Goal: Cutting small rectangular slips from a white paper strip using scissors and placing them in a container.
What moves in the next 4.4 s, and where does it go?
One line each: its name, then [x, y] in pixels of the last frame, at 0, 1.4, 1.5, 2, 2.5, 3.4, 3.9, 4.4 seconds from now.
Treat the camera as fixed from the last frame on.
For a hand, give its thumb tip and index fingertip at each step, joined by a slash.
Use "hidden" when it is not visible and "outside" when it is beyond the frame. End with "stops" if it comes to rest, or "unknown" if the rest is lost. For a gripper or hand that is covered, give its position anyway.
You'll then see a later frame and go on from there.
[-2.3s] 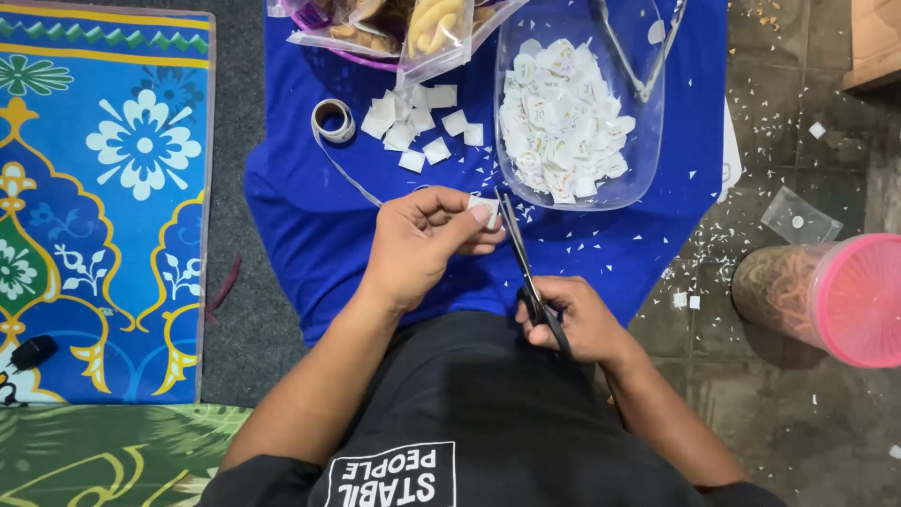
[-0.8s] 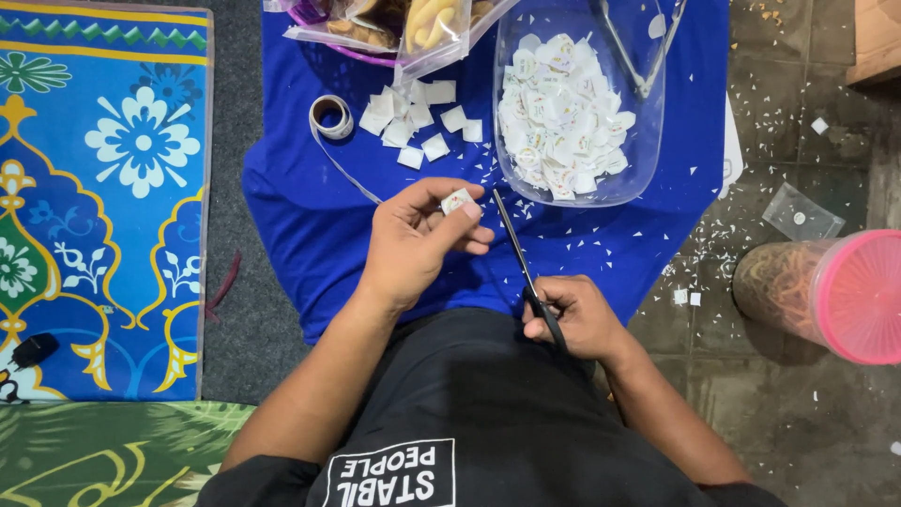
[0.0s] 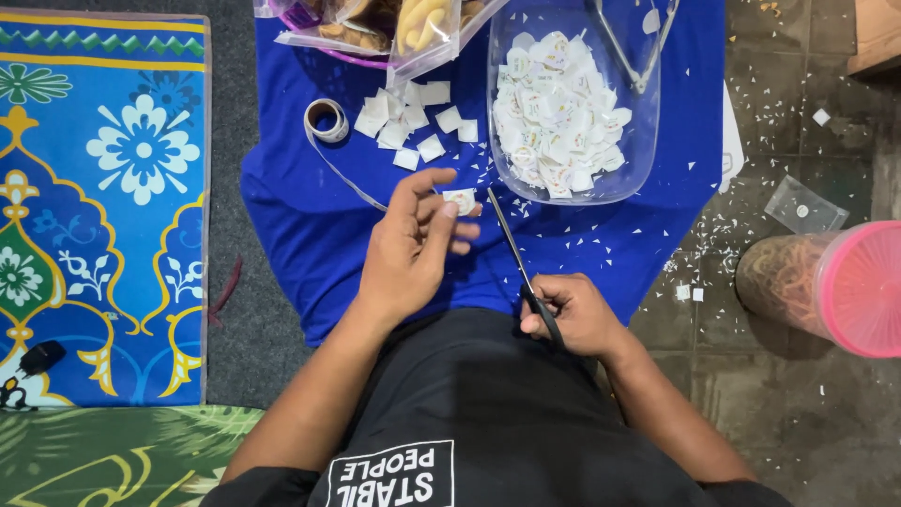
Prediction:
small white printed paper slip: [459, 201] [466, 209] [468, 206] [470, 218] [467, 216] hidden hidden hidden
small white printed paper slip: [467, 131] [467, 131] [467, 131] [467, 131] [467, 131] [467, 131] [443, 137] [473, 201]
left hand: [449, 206]/[451, 176] [470, 217]/[453, 187] [470, 214]/[455, 191] [460, 214]/[448, 182] [459, 211]/[441, 189] [440, 140]/[455, 142] [453, 130]/[456, 126] [455, 195]/[463, 189]
right hand: [515, 331]/[538, 327] [519, 343]/[540, 334] [518, 342]/[538, 333] [522, 349]/[532, 334] [515, 346]/[540, 332] [501, 312]/[531, 312] [504, 312]/[526, 313] [508, 332]/[512, 321]

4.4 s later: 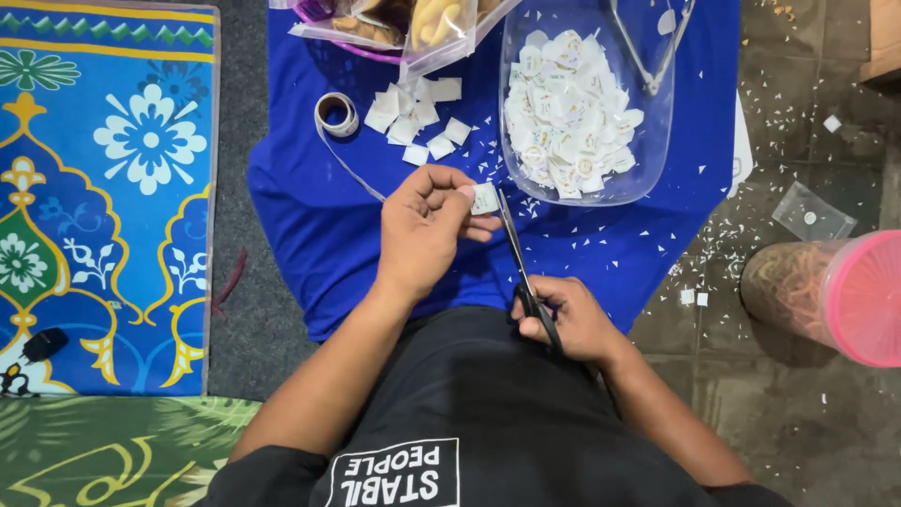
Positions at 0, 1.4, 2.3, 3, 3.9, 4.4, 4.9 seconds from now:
left hand: [464, 191]/[472, 186] [479, 202]/[492, 181] [476, 203]/[469, 198] [484, 207]/[476, 203] [487, 213]/[488, 191] [477, 212]/[476, 184] [479, 205]/[477, 194]
right hand: [514, 332]/[518, 321] [525, 331]/[532, 327] [535, 332]/[529, 324] [532, 335]/[534, 327] [528, 338]/[535, 331] [523, 335]/[536, 330] [522, 336]/[542, 325]

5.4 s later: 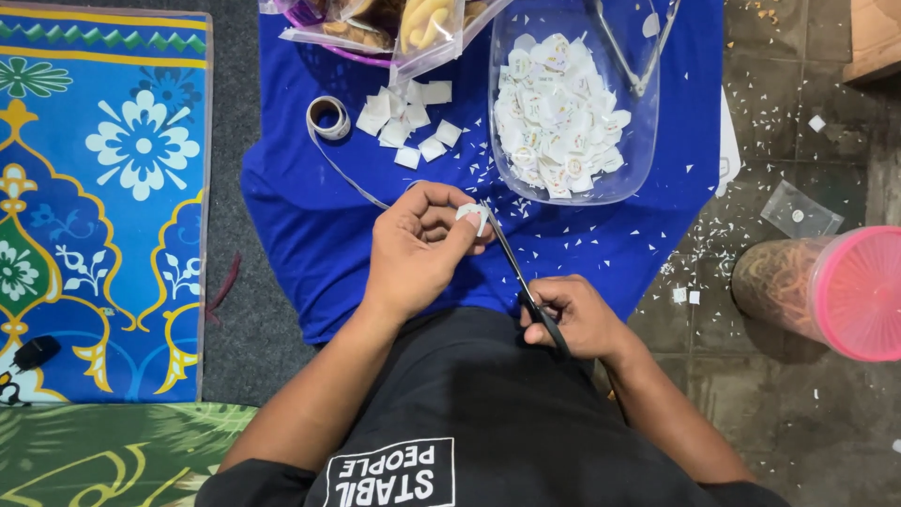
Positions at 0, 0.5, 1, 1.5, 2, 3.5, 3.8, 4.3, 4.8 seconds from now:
black-handled scissors: [525, 284] [526, 282] [521, 276] [522, 280] [527, 283] [519, 280] [515, 279] [525, 263] [525, 271]
small white printed paper slip: [431, 148] [431, 148] [431, 148] [431, 148] [431, 148] [431, 148] [437, 149] [469, 168] [483, 198]
left hand: [473, 217]/[473, 204] [465, 203]/[463, 196] [475, 208]/[468, 197] [477, 214]/[475, 213] [485, 223]/[480, 216] [428, 139]/[431, 131] [432, 162]/[430, 142] [461, 171]/[467, 175] [478, 198]/[483, 197]
right hand: [519, 348]/[538, 329] [519, 341]/[536, 328] [508, 329]/[527, 323] [514, 337]/[523, 324] [521, 348]/[519, 328] [505, 308]/[532, 311] [502, 308]/[529, 311] [508, 306]/[524, 313] [518, 334]/[520, 318]

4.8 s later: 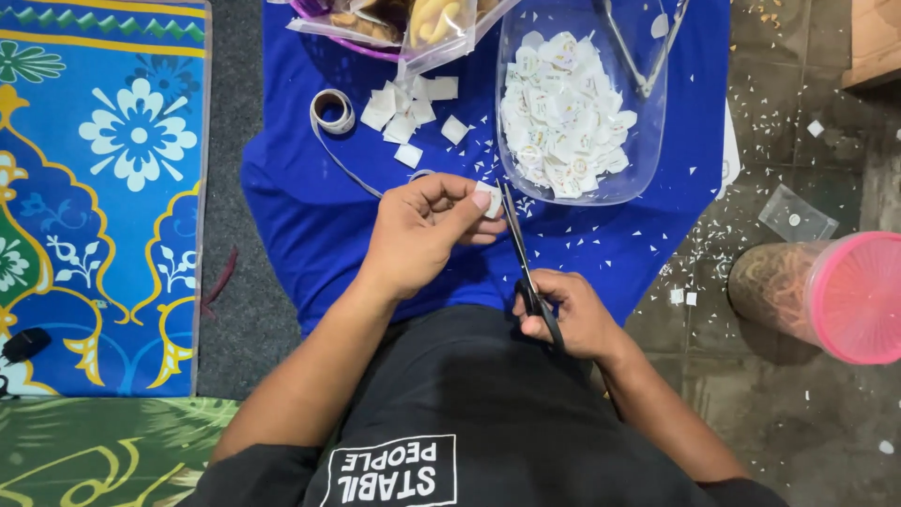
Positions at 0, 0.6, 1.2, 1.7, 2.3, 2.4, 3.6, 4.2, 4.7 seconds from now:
left hand: [482, 198]/[486, 197] [483, 203]/[487, 203] [468, 193]/[473, 188] [481, 208]/[480, 200] [484, 219]/[482, 217] [486, 218]/[483, 216] [480, 214]/[487, 213] [483, 212]/[491, 210] [477, 205]/[482, 200]
right hand: [519, 336]/[520, 319] [523, 340]/[527, 323] [515, 333]/[534, 323] [530, 339]/[529, 323] [523, 349]/[532, 331] [520, 350]/[533, 333] [531, 355]/[528, 334] [519, 346]/[535, 328] [518, 340]/[535, 326]

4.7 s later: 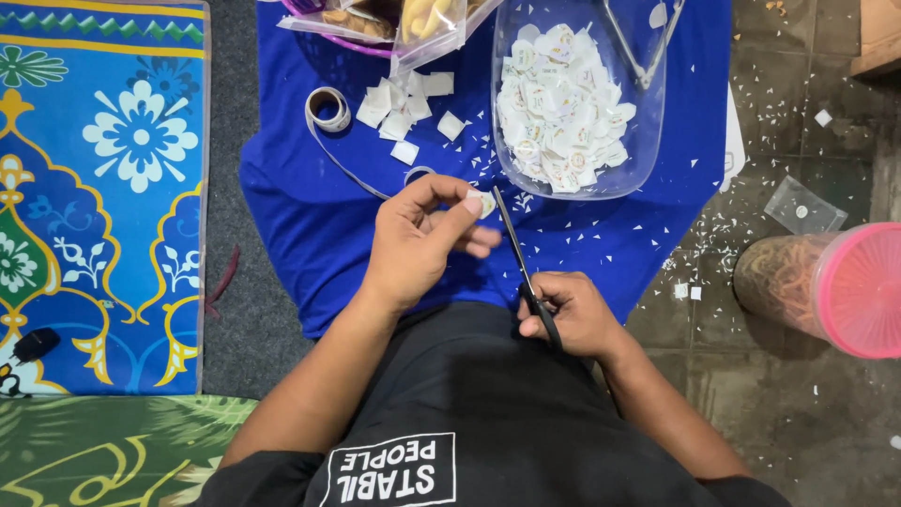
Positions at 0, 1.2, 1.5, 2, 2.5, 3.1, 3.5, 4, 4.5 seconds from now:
left hand: [473, 202]/[478, 197] [477, 204]/[466, 187] [482, 202]/[466, 189] [486, 200]/[468, 185] [503, 135]/[507, 127] [435, 98]/[440, 93] [439, 116]/[441, 115] [471, 190]/[470, 169] [474, 190]/[468, 177]
right hand: [516, 337]/[534, 323] [518, 345]/[525, 326] [515, 342]/[525, 325] [510, 318]/[520, 313] [508, 307]/[527, 307] [511, 299]/[533, 302] [511, 303]/[533, 305] [512, 329]/[505, 310] [499, 327]/[500, 314]

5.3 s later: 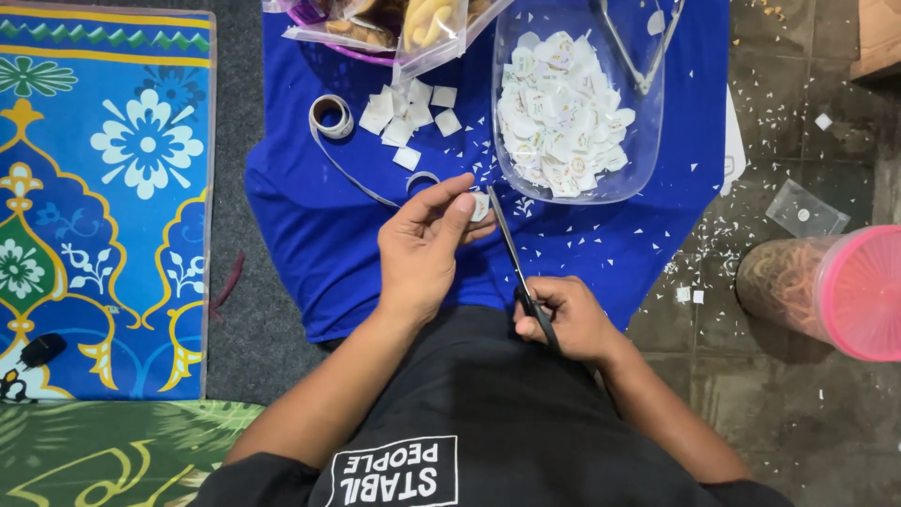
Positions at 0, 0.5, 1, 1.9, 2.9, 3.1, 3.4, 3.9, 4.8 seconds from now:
left hand: [469, 201]/[468, 180] [470, 209]/[464, 190] [480, 218]/[474, 197] [473, 218]/[464, 181] [477, 218]/[466, 181] [476, 215]/[461, 185] [473, 214]/[455, 190] [466, 202]/[460, 189] [424, 143]/[418, 127]
right hand: [510, 333]/[528, 328] [516, 346]/[543, 335] [515, 342]/[540, 337] [525, 351]/[535, 336] [524, 349]/[532, 332] [522, 350]/[533, 333] [519, 351]/[537, 333] [515, 337]/[536, 328] [506, 310]/[536, 313]

